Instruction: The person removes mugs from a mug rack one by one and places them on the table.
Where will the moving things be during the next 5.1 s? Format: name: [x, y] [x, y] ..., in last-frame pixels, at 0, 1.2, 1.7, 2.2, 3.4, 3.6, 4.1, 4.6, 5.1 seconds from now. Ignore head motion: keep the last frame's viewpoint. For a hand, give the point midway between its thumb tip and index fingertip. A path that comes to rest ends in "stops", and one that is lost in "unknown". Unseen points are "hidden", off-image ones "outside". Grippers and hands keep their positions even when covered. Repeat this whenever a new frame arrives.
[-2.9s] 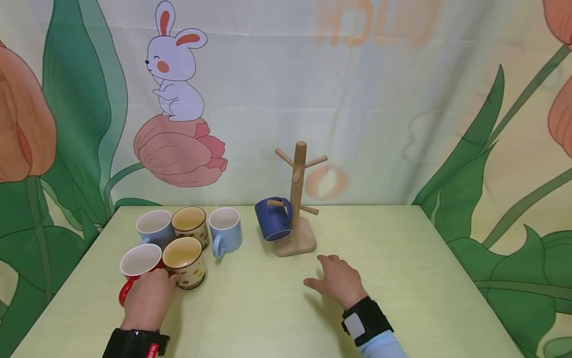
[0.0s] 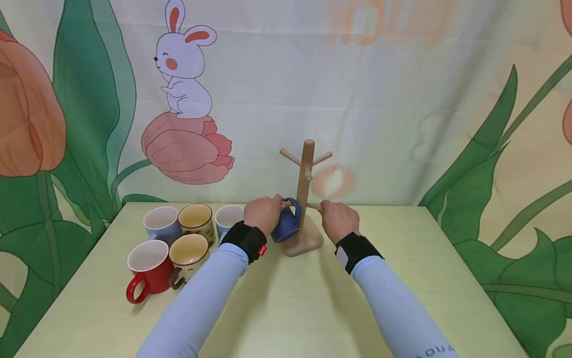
dark blue mug: [285, 224] [297, 231] [302, 235] [301, 235] [285, 231] [285, 229] [289, 231] [295, 232] [304, 232]
left hand: [275, 203] [284, 211] [289, 213] [287, 217] [265, 205] [266, 205] [270, 198] stops
right hand: [311, 207] [315, 202] [314, 198] [316, 198] [289, 217] [291, 217] [294, 216] [300, 217] [308, 213]

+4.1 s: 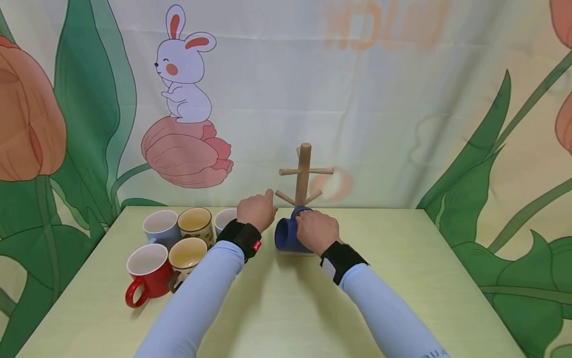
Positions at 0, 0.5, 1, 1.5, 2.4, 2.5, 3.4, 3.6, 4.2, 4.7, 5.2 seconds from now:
dark blue mug: [289, 234] [294, 234] [304, 235] [308, 234] [311, 233] [311, 233] [307, 234] [305, 234] [306, 233] [320, 233] [316, 251]
left hand: [269, 200] [271, 199] [270, 201] [270, 205] [272, 237] [272, 246] [268, 259] [268, 260] [267, 262] [265, 265] [268, 255]
right hand: [293, 219] [299, 220] [307, 215] [308, 211] [319, 227] [315, 230] [302, 231] [301, 231] [300, 232] [310, 231] [304, 241]

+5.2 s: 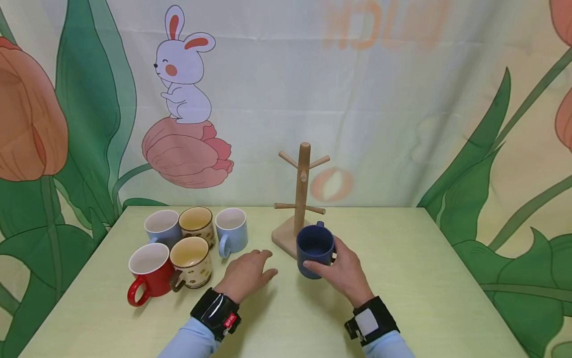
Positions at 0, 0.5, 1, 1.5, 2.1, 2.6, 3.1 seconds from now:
dark blue mug: [316, 250] [298, 280] [299, 297] [302, 287] [271, 255] [243, 254] [236, 257]
left hand: [269, 253] [276, 251] [279, 272] [276, 275] [255, 260] [236, 261] [231, 261]
right hand: [304, 240] [289, 263] [290, 274] [298, 258] [310, 244] stops

